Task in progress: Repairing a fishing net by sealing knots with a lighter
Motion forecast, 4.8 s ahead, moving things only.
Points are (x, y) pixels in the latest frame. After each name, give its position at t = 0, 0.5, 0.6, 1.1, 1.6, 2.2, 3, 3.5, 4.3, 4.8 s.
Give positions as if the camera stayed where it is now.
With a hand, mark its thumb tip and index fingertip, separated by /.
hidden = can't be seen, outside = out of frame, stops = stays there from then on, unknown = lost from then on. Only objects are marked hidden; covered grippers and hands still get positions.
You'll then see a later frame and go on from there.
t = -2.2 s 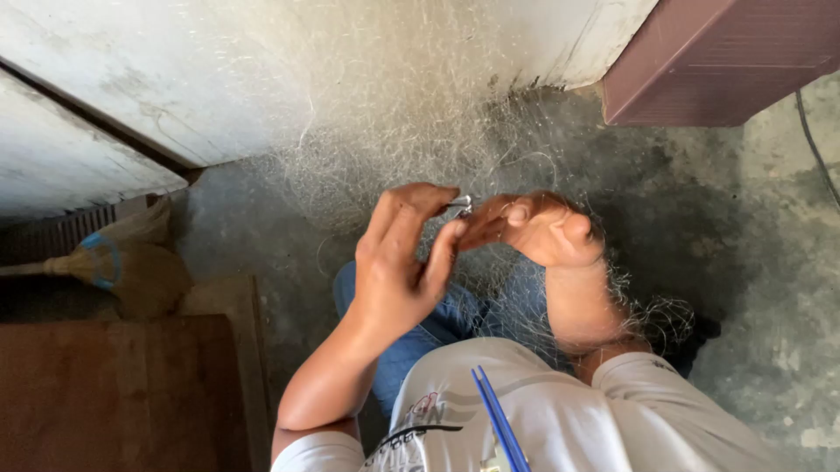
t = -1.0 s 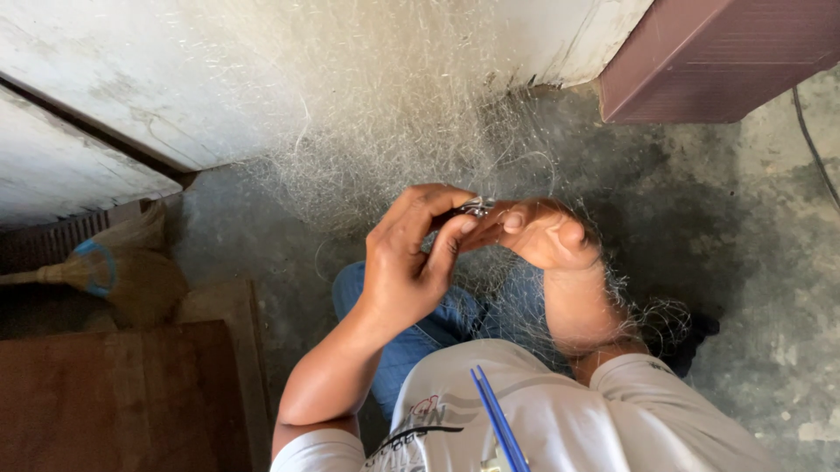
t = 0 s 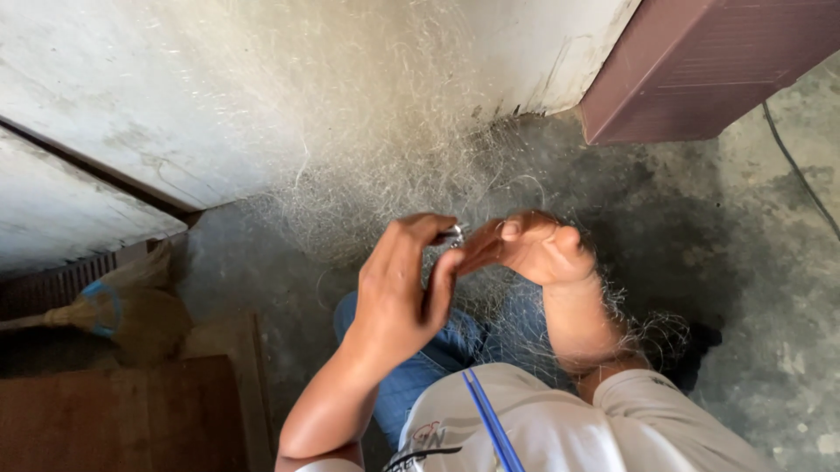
metal nail clipper: (450, 236) (382, 241) (375, 226) (310, 240) (250, 284) (444, 282) (464, 235) (463, 234) (259, 295) (343, 199)
clear nylon fishing net: (400, 170) (402, 176) (403, 179) (409, 173) (396, 184) (398, 186) (401, 181) (399, 180) (406, 171) (429, 163)
left hand: (464, 252)/(450, 221) (391, 247)/(396, 234) (378, 233)/(399, 227) (335, 236)/(336, 245) (269, 280)/(275, 282) (442, 288)/(459, 257) (467, 247)/(472, 219) (462, 244)/(474, 218) (304, 269)/(290, 267) (374, 179)/(372, 189)
right hand: (579, 234)/(510, 235) (583, 211)/(531, 198) (601, 206)/(554, 196) (622, 170)/(587, 154) (619, 171)/(510, 202) (611, 220)/(489, 266) (592, 237)/(483, 285) (591, 254)/(479, 282) (665, 206)/(545, 255) (693, 189)/(566, 249)

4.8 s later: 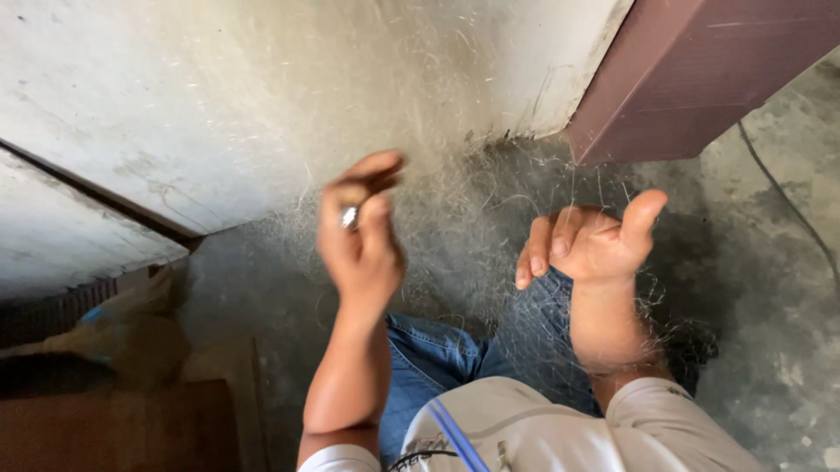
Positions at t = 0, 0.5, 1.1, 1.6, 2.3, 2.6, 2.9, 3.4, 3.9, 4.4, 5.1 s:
metal nail clipper: (349, 216) (420, 436) (333, 333) (339, 254) (359, 213) (371, 217) (357, 222) (319, 233) (332, 245) (390, 232) (399, 246)
clear nylon fishing net: (427, 184) (392, 185) (399, 184) (389, 183) (408, 183) (420, 165) (415, 168) (405, 187) (401, 191) (396, 175) (418, 189)
blue netting needle: (458, 437) (479, 430) hidden hidden hidden hidden hidden hidden hidden hidden hidden
left hand: (378, 198)/(376, 208) (454, 396)/(461, 371) (346, 332)/(355, 322) (377, 233)/(376, 236) (427, 206)/(355, 123) (417, 188)/(417, 183) (394, 198)/(395, 202) (349, 209)/(355, 210) (366, 224)/(363, 226) (440, 216)/(412, 196) (435, 235)/(385, 176)
right hand: (667, 202)/(556, 259) (653, 185)/(555, 237) (648, 203)/(526, 210) (684, 201)/(499, 129) (674, 234)/(536, 176) (648, 231)/(580, 205) (704, 182)/(618, 180) (658, 179)/(507, 114) (528, 143)/(527, 138) (638, 183)/(518, 185) (642, 194)/(517, 199)

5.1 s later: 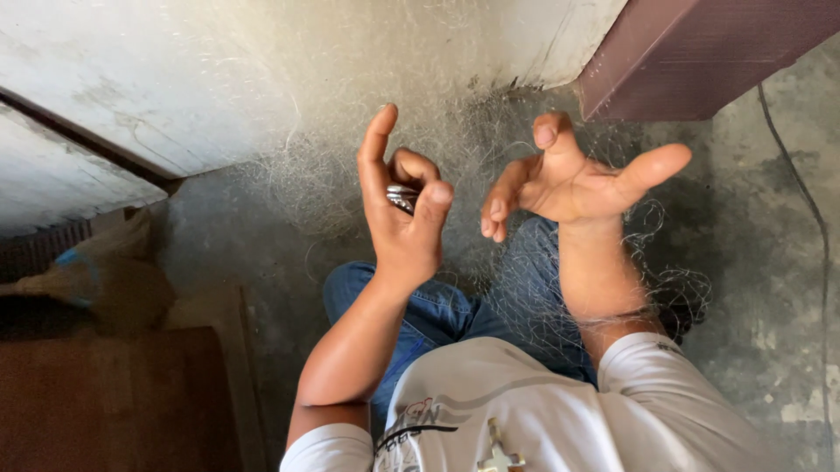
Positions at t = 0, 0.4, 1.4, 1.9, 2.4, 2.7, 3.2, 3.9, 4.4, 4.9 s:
metal nail clipper: (402, 197) (411, 205) (416, 215) (406, 219) (401, 220) (403, 222) (390, 225) (387, 224) (367, 222) (368, 221)
clear nylon fishing net: (427, 131) (420, 134) (417, 149) (408, 151) (406, 147) (409, 143) (414, 135) (419, 132) (413, 131) (400, 126)
left hand: (444, 186)/(388, 114) (458, 187)/(458, 188) (462, 207)/(481, 191) (448, 211)/(459, 190) (439, 206)/(445, 200) (443, 212)/(448, 205) (441, 223)/(448, 216) (431, 213)/(438, 212) (408, 207)/(414, 206) (413, 205)/(420, 199)
right hand: (686, 150)/(543, 148) (612, 185)/(545, 134) (508, 193)/(523, 138) (507, 211)/(531, 137) (536, 191)/(554, 130) (527, 181)/(540, 130) (702, 162)/(587, 122) (735, 132)/(582, 64) (689, 112)/(577, 91) (579, 94)/(562, 104)

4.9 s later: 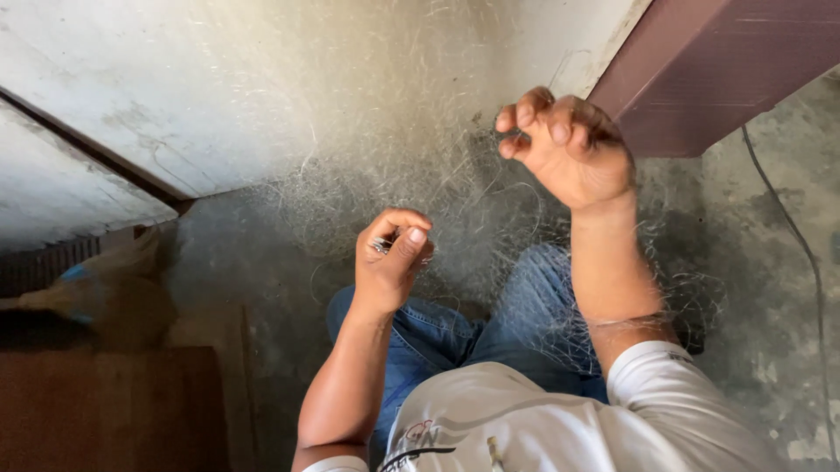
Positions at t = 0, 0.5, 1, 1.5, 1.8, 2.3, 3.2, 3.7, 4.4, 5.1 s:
clear nylon fishing net: (413, 157) (411, 158) (421, 161) (416, 160) (415, 160) (403, 167) (396, 169) (397, 172) (397, 171) (404, 163)
right hand: (576, 134)/(561, 142) (546, 165)/(527, 171) (564, 114)/(543, 118) (608, 138)/(588, 152) (669, 170)/(587, 159) (537, 137)/(533, 134) (536, 158)/(534, 159) (508, 169)/(506, 173) (548, 150)/(553, 147) (544, 140)/(543, 137)

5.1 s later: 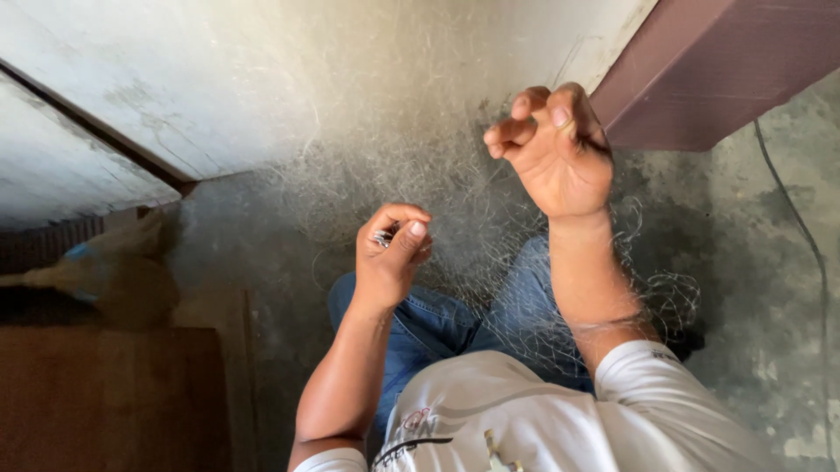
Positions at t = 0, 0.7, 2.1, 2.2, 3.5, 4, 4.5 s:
metal nail clipper: (381, 237) (372, 231) (324, 253) (339, 246) (377, 235) (400, 235) (387, 232)
left hand: (421, 225)/(424, 224) (410, 216)/(414, 210) (358, 238)/(364, 236) (374, 229)/(378, 230) (415, 224)/(419, 222) (439, 226)/(443, 223) (422, 217)/(428, 212)
right hand: (559, 131)/(558, 128) (658, 113)/(580, 130) (602, 72)/(562, 67) (657, 72)/(552, 90) (666, 110)/(553, 163) (669, 97)/(557, 163) (663, 116)/(560, 189)

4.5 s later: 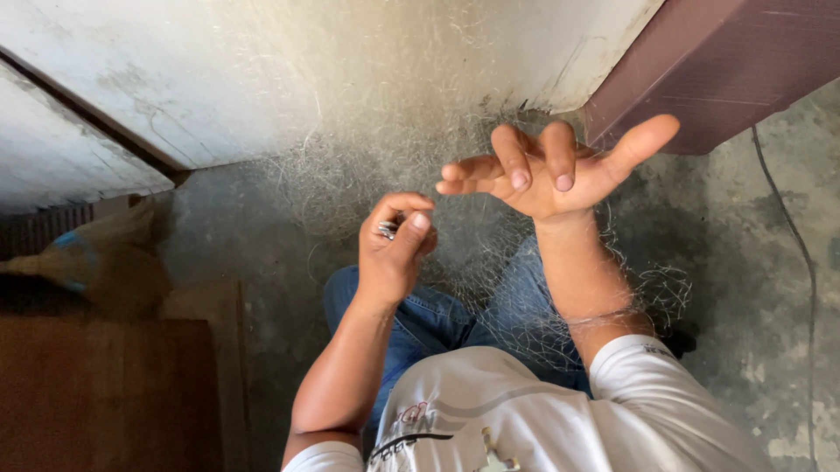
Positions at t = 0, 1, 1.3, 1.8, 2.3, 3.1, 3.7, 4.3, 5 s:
metal nail clipper: (386, 229) (319, 242) (356, 241) (371, 234) (407, 241) (428, 235) (456, 182) (463, 168) (464, 170)
clear nylon fishing net: (407, 151) (413, 150) (416, 148) (406, 151) (400, 151) (404, 142) (397, 134) stops
left hand: (422, 215)/(428, 210) (311, 233)/(316, 232) (348, 251)/(353, 233) (372, 243)/(389, 232) (410, 255)/(427, 237) (435, 254)/(441, 220) (464, 206)/(437, 169) (475, 191)/(451, 159) (474, 193)/(452, 158)
right hand: (673, 121)/(567, 193) (669, 130)/(579, 164) (657, 141)/(573, 171) (662, 141)/(580, 170) (659, 152)/(580, 185) (661, 169)/(596, 187) (637, 206)/(560, 204) (624, 235)/(538, 223) (614, 238)/(531, 226)

